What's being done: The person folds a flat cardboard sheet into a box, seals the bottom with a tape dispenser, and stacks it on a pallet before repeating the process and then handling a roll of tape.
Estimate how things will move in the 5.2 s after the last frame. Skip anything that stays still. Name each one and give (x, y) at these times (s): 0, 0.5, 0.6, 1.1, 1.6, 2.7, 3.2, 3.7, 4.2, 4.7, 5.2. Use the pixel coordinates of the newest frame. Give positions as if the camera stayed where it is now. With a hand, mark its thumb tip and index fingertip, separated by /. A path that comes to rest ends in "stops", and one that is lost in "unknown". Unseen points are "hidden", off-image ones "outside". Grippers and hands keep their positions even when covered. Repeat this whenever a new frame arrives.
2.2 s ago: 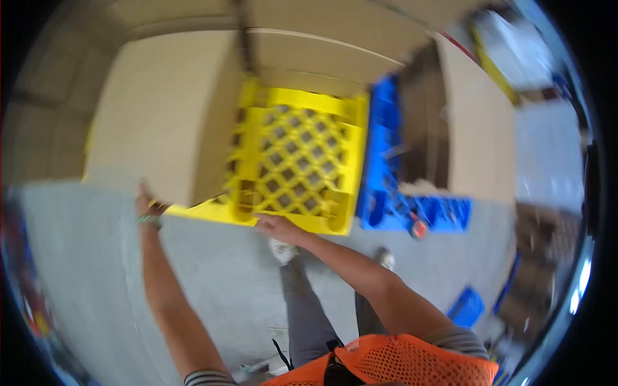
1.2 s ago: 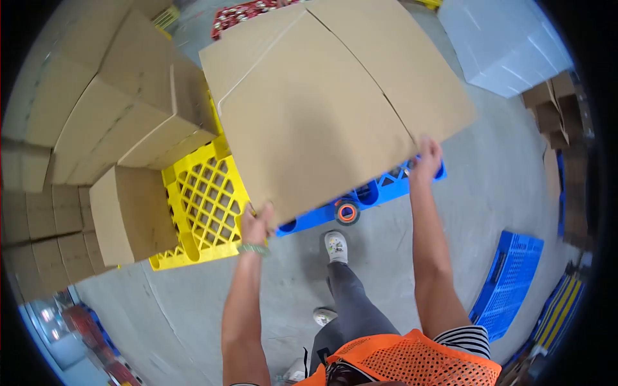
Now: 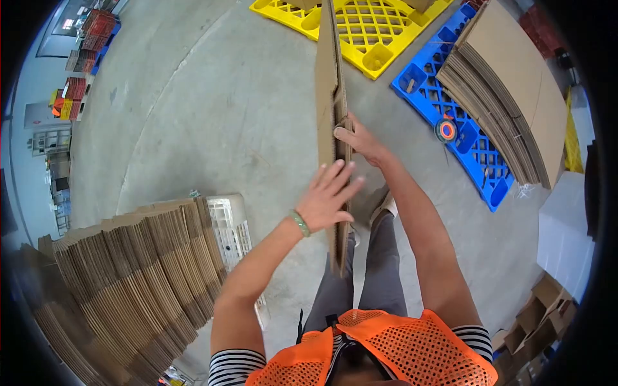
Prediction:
brown cardboard box: (334, 135) (348, 121) (353, 125) (351, 101) (348, 87) (341, 91) (376, 88) (387, 68) (349, 25) (408, 13) (417, 66)
left hand: (354, 225)/(363, 180) (282, 208)/(275, 180) (289, 204)/(279, 177) (272, 54)/(246, 41) (350, 154)/(327, 114) (364, 113)/(334, 102) (357, 123)/(343, 101) (356, 115)/(340, 94) (349, 73)/(334, 73) (340, 71)/(327, 63) (338, 68)/(323, 63)
right hand: (334, 129)/(342, 109) (457, 119)/(458, 111) (467, 126)/(470, 116) (408, 127)/(418, 134) (360, 102)/(354, 99) (378, 123)/(381, 94) (402, 119)/(412, 101) (381, 172)/(373, 135) (377, 180)/(379, 142) (403, 201)/(425, 204) (401, 193)/(398, 199)

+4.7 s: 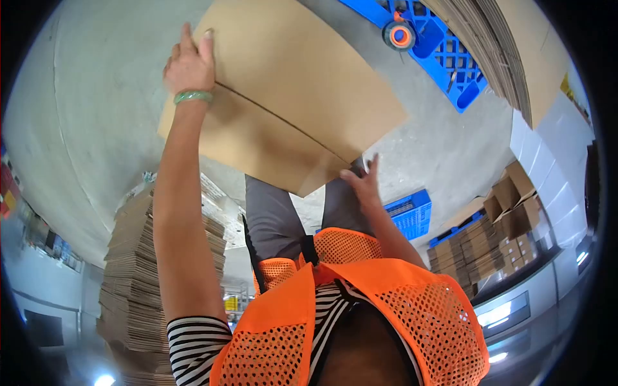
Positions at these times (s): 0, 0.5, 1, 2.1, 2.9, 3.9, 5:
brown cardboard box: (285, 106) (280, 102) (278, 101) (271, 101) (272, 97) (255, 111) (242, 99)
blue and orange tape dispenser: (399, 35) (399, 35) (399, 35) (399, 35) (399, 35) (225, 119) (207, 145)
left hand: (209, 34)/(186, 25) (202, 38)/(180, 30) (202, 41)/(179, 31) (276, 103)/(241, 74) (292, 140)/(260, 108) (293, 142)/(295, 121) (167, 128)/(177, 126)
right hand: (343, 169)/(373, 151) (339, 171)/(338, 161) (331, 161)/(346, 152) (332, 158)/(343, 144) (398, 86)/(413, 73) (244, 136)/(255, 83) (223, 169)/(232, 140)

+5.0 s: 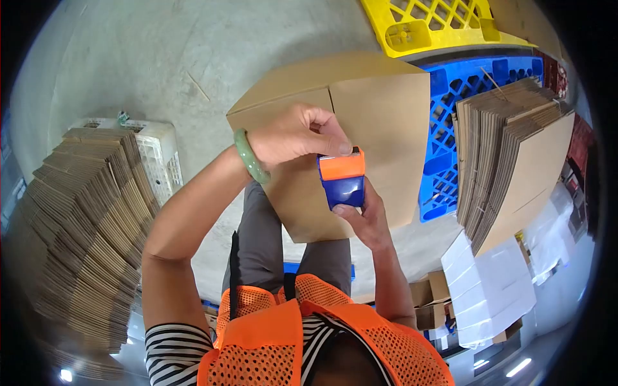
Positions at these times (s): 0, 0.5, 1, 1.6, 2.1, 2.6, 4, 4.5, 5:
brown cardboard box: (333, 140) (333, 140) (333, 140) (338, 128) (345, 110) (346, 136) (302, 140) (307, 130) (343, 144)
blue and orange tape dispenser: (343, 179) (342, 178) (349, 191) (343, 202) (339, 195) (334, 184) (342, 249) (336, 209) (337, 205)
left hand: (347, 147)/(344, 148) (340, 100)/(335, 102) outside (319, 64)/(314, 64) (311, 47)/(317, 57) (325, 53)/(317, 64) (292, 56)/(279, 59) (339, 89)/(332, 62) (313, 236)/(321, 209)
right hand: (335, 206)/(343, 183) (340, 210)/(349, 187) (343, 219)/(355, 198) (339, 227)/(351, 196) (337, 223)/(349, 194) (336, 215)/(348, 186) (340, 264)/(348, 251) (334, 225)/(339, 216) (332, 220)/(335, 214)

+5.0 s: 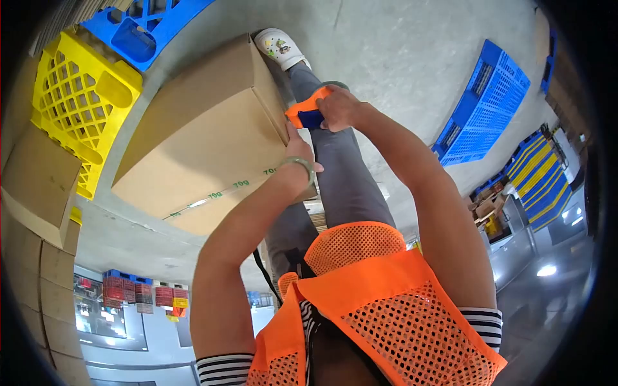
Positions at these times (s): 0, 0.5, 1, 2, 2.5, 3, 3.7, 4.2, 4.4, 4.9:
brown cardboard box: (212, 145) (205, 143) (174, 132) (147, 309) (48, 290) (31, 251) (22, 243) stops
blue and orange tape dispenser: (313, 108) (322, 96) outside outside stops
left hand: (320, 174)/(299, 147) (312, 154)/(302, 139) (301, 101)/(281, 75) (204, 350)/(201, 337) (104, 329)/(99, 317) (52, 275)/(58, 274) (48, 292)/(44, 299) (49, 291)/(46, 301) (27, 142)/(24, 141) unknown
right hand: (326, 125)/(328, 110) (304, 118)/(312, 107) outside (81, 272)/(106, 264) (45, 310)/(32, 289) (59, 270)/(54, 260) outside unknown

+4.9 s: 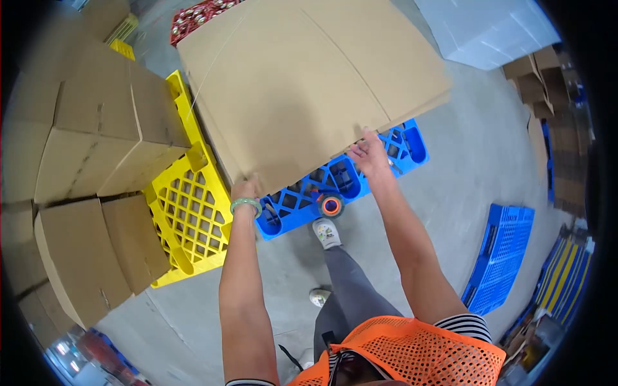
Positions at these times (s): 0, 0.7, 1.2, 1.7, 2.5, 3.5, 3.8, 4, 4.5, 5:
brown cardboard box: (309, 82) (328, 201) (297, 367) (294, 376) (297, 355) (299, 343) (294, 349) (301, 351) (296, 334) (300, 292)
left hand: (256, 176)/(248, 182) (333, 285)/(330, 281) (350, 380)/(334, 378) (326, 380)/(311, 379) (279, 380)/(264, 381) (322, 341)/(290, 352) (322, 340)/(288, 346) (323, 340)/(291, 345) (326, 375)/(322, 381) (309, 316)/(289, 328)
right hand: (362, 127)/(361, 132) (397, 223)/(397, 202) (346, 359)/(346, 352) (311, 370)/(308, 363) (313, 329)/(286, 338) (290, 333)/(277, 328) (243, 376)/(236, 366) (281, 355)/(263, 356) (280, 311)/(259, 307) (312, 284)/(293, 272)

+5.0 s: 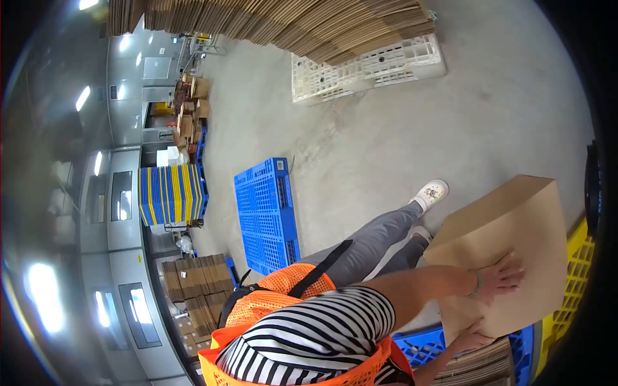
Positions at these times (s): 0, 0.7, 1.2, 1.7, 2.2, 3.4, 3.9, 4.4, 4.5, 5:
brown cardboard box: (502, 256) (495, 288) (509, 299) (502, 320) (498, 313) (508, 308) (516, 297) (511, 294) (513, 288) (519, 285)
blue and orange tape dispenser: (461, 335) (461, 335) (461, 335) (461, 335) (461, 335) (461, 335) (461, 335) (451, 337) (456, 351) (550, 306)
left hand: (491, 307)/(518, 286) (469, 311)/(496, 306) (471, 320)/(497, 326) (541, 313)/(554, 310) (547, 308)/(559, 302) (538, 307)/(553, 305) (490, 306)/(503, 311) (488, 311)/(501, 322) (490, 310)/(504, 321) (509, 311)/(513, 317)
right hand: (483, 320)/(495, 336) (461, 338)/(473, 345) (470, 337)/(480, 351) (467, 335)/(481, 346) (360, 320)/(366, 303) (457, 289)/(484, 300) (460, 348)/(460, 361) (446, 341)/(442, 342) (448, 355)/(445, 354) (536, 302)/(539, 319)

